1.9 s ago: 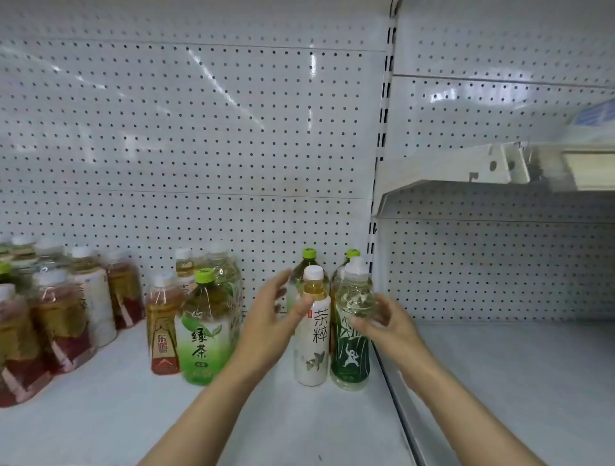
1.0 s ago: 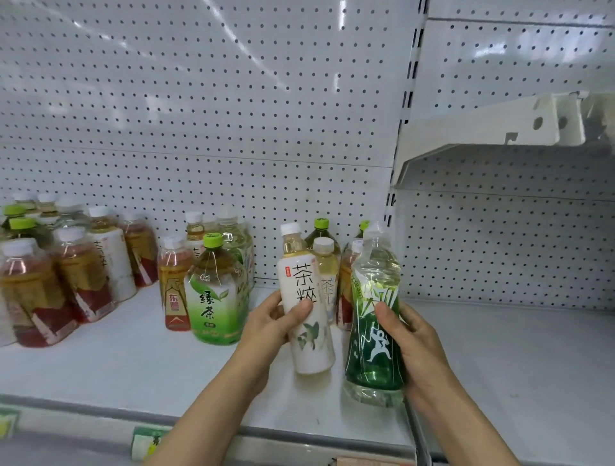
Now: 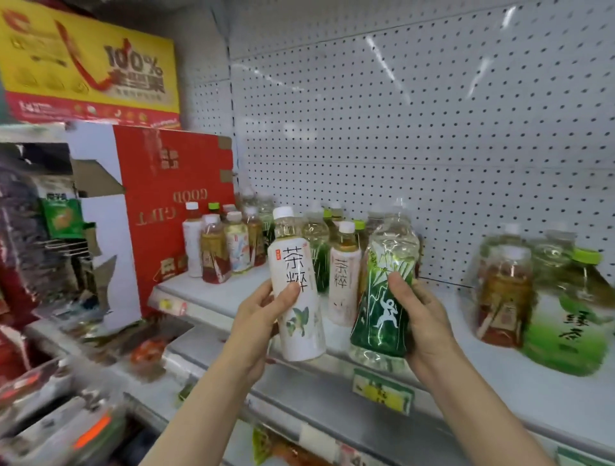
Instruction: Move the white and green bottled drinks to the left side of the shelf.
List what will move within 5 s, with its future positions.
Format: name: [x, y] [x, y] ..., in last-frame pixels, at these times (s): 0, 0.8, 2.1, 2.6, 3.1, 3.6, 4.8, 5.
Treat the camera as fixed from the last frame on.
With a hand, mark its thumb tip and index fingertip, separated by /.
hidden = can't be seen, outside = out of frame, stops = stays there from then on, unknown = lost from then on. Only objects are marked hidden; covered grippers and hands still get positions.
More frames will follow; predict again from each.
white-label tea bottle: [296, 285] [285, 256] [284, 250] stops
green sports drink bottle: [387, 288] [298, 248] [247, 236] stops
white-label tea bottle: [193, 240] [193, 240] [193, 240] [196, 241] [242, 254] [261, 253] [261, 234] [261, 234]
yellow and red drink bottle: [214, 250] [214, 250] [214, 250] [220, 255] [256, 258] [263, 266] [238, 268] [239, 269]
large green tea bottle: [214, 211] [214, 211] [214, 211] [214, 211] [214, 211] [214, 211] [203, 237] [200, 236]
left hand: [300, 292]/[300, 281] [290, 272]/[286, 256] [199, 248]/[190, 239] [201, 255]/[196, 245] [244, 278]/[242, 259] [258, 265]/[257, 253] [211, 221]/[203, 209] [213, 229]/[211, 219]
right hand: [385, 282]/[382, 281] [290, 242]/[307, 243] [227, 241]/[248, 232] [198, 259]/[232, 254] [236, 264]/[268, 257] [246, 269]/[274, 268] [227, 275]/[244, 265] [227, 275]/[247, 267]

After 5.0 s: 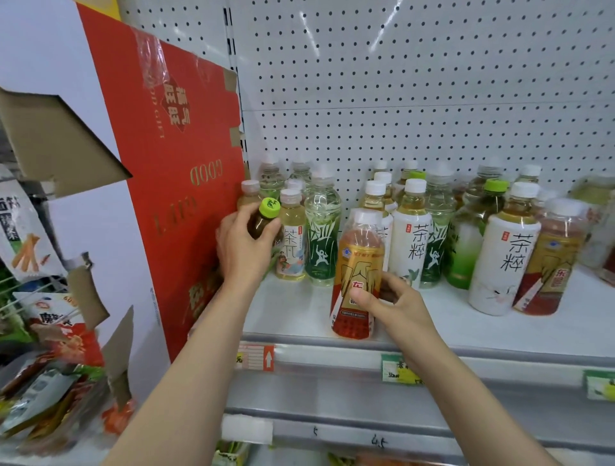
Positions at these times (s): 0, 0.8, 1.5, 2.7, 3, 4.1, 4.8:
yellow and red drink bottle: [357, 276] [364, 277] outside outside outside outside outside
large green tea bottle: [258, 235] [278, 264] outside outside outside outside outside
left hand: [278, 221]/[265, 205] [300, 283]/[260, 247] outside outside outside outside outside
right hand: [352, 290]/[361, 269] [359, 289]/[367, 270] outside outside outside outside outside

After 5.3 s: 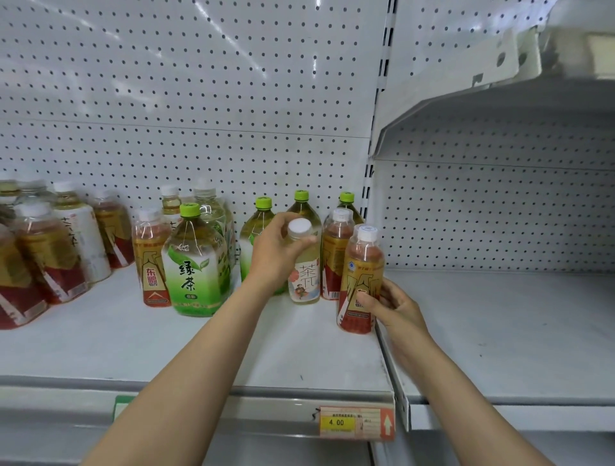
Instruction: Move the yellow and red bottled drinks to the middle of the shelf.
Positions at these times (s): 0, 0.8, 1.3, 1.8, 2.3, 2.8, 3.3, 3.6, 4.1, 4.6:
yellow and red drink bottle: [360, 281] [246, 291] [36, 289] [14, 249] stops
pale yellow fruit tea bottle: [303, 262] [218, 275] [12, 301] [51, 297] [239, 297] [231, 295] [54, 300] [47, 300] [104, 281] [142, 294]
yellow and red drink bottle: [335, 254] [335, 254] [335, 254] [335, 254] [335, 254] [313, 269] [100, 297] [23, 284] outside outside
large green tea bottle: [195, 261] [195, 261] [195, 261] [195, 261] [195, 261] [195, 261] [195, 261] [195, 261] [195, 264] [299, 266]
left hand: [314, 236]/[301, 220] [217, 276]/[206, 254] outside [23, 303]/[23, 275] [227, 313]/[225, 286] [224, 313]/[218, 282] [43, 301]/[28, 278] [34, 308]/[15, 282] [71, 301]/[80, 276] [135, 303]/[122, 277]
right hand: [358, 299]/[366, 277] [267, 303]/[283, 281] [71, 303]/[106, 274] [99, 268]/[119, 257] [328, 264]/[364, 253] [300, 275]/[334, 261] [116, 318]/[157, 283] [75, 294]/[120, 262] [187, 262]/[231, 245] [286, 262]/[329, 250]

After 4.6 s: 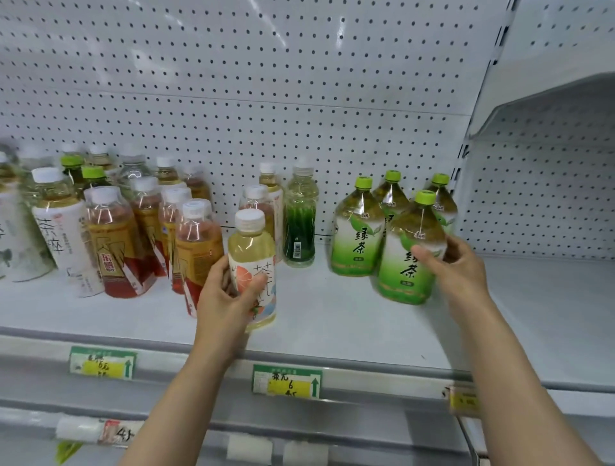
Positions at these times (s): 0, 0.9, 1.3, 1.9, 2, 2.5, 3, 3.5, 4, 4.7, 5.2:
large green tea bottle: [357, 228] [356, 228] [374, 231] stops
pale yellow fruit tea bottle: [252, 270] [227, 266] [230, 265] [230, 264] [230, 264] [203, 254] [16, 248] [18, 258] [51, 253] [145, 273] [164, 283]
large green tea bottle: [412, 249] [428, 237] stops
green sports drink bottle: [300, 215] [300, 215] [300, 215] [307, 237] [306, 238] [285, 231] [46, 212] [18, 219] [28, 213] [82, 235] [137, 238]
left hand: [263, 279]/[244, 253] [235, 276]/[222, 248] [236, 276]/[223, 249] [236, 276]/[222, 248] [236, 277]/[222, 249] [199, 265]/[195, 245] outside outside [5, 264]/[8, 235] [77, 287]/[91, 253] [106, 298]/[105, 269]
right hand: [409, 244]/[433, 233] [332, 216]/[384, 201] [310, 204]/[356, 174] [323, 253]/[329, 227] [296, 250]/[321, 234] [272, 259]/[284, 237] [38, 246]/[69, 230] outside/[60, 227] [9, 235]/[58, 224] [50, 260]/[122, 248] [141, 271]/[149, 251]

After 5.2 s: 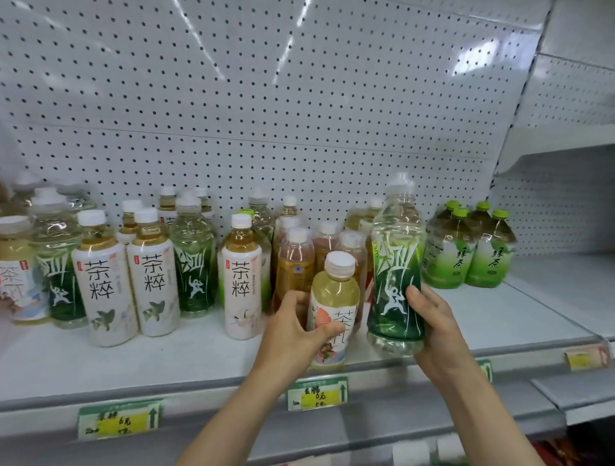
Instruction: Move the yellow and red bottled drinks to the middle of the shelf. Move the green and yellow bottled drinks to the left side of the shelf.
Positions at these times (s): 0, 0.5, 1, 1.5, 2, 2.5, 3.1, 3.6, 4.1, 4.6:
pale yellow fruit tea bottle: [333, 310] [395, 291] [418, 278] [423, 276] stops
yellow and red drink bottle: [352, 252] [352, 252] [352, 252] [352, 252] [344, 283] [280, 296] [232, 302] [157, 311] stops
green sports drink bottle: [397, 267] [472, 258] [502, 273] [417, 271] [296, 275] [145, 297] outside outside outside outside
left hand: [343, 326]/[319, 301] [412, 301]/[387, 284] [439, 286]/[408, 274] [423, 274]/[408, 255] [314, 276]/[278, 253] [178, 298]/[144, 276] [20, 290]/outside outside outside outside
right hand: [404, 294]/[386, 278] [471, 284]/[452, 273] [504, 295]/[476, 282] [410, 302]/[407, 276] [320, 299]/[345, 280] [264, 317]/[295, 285] [244, 297]/[289, 268] [102, 279]/[132, 248] [64, 285]/[86, 255] [36, 279]/[58, 254]

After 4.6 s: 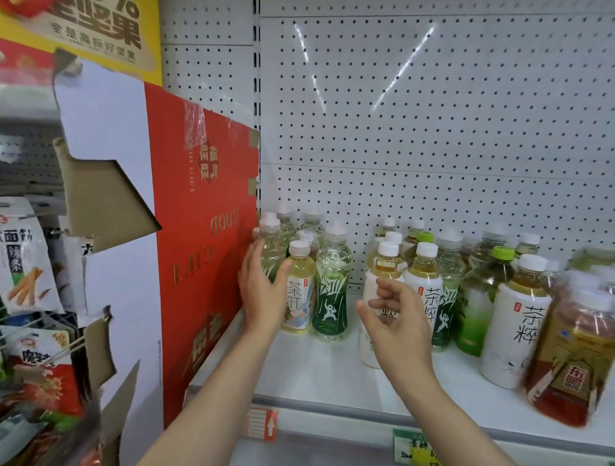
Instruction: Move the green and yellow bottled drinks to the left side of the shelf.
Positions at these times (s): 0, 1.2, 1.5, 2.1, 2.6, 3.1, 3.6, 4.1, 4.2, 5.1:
green sports drink bottle: [270, 258] [264, 270] [270, 271] [300, 275] [300, 275] [300, 275] [300, 275] hidden hidden hidden
pale yellow fruit tea bottle: [298, 287] [315, 319] [334, 320] [333, 323] [331, 321] [330, 317] [427, 308] outside outside outside
pale yellow fruit tea bottle: [258, 260] [258, 260] [258, 260] [265, 274] [260, 275] [265, 311] [367, 314] outside outside outside
left hand: [285, 259]/[261, 238] [273, 261]/[241, 243] [277, 272]/[262, 264] [277, 223]/[261, 211] [269, 252]/[264, 240] [286, 320]/[260, 268] [383, 323]/[360, 296] outside outside outside
right hand: [359, 302]/[377, 281] [302, 349]/[321, 320] [325, 351]/[341, 323] [322, 353]/[338, 323] [323, 353]/[338, 321] [315, 353]/[334, 322] [447, 350]/[447, 317] outside outside outside

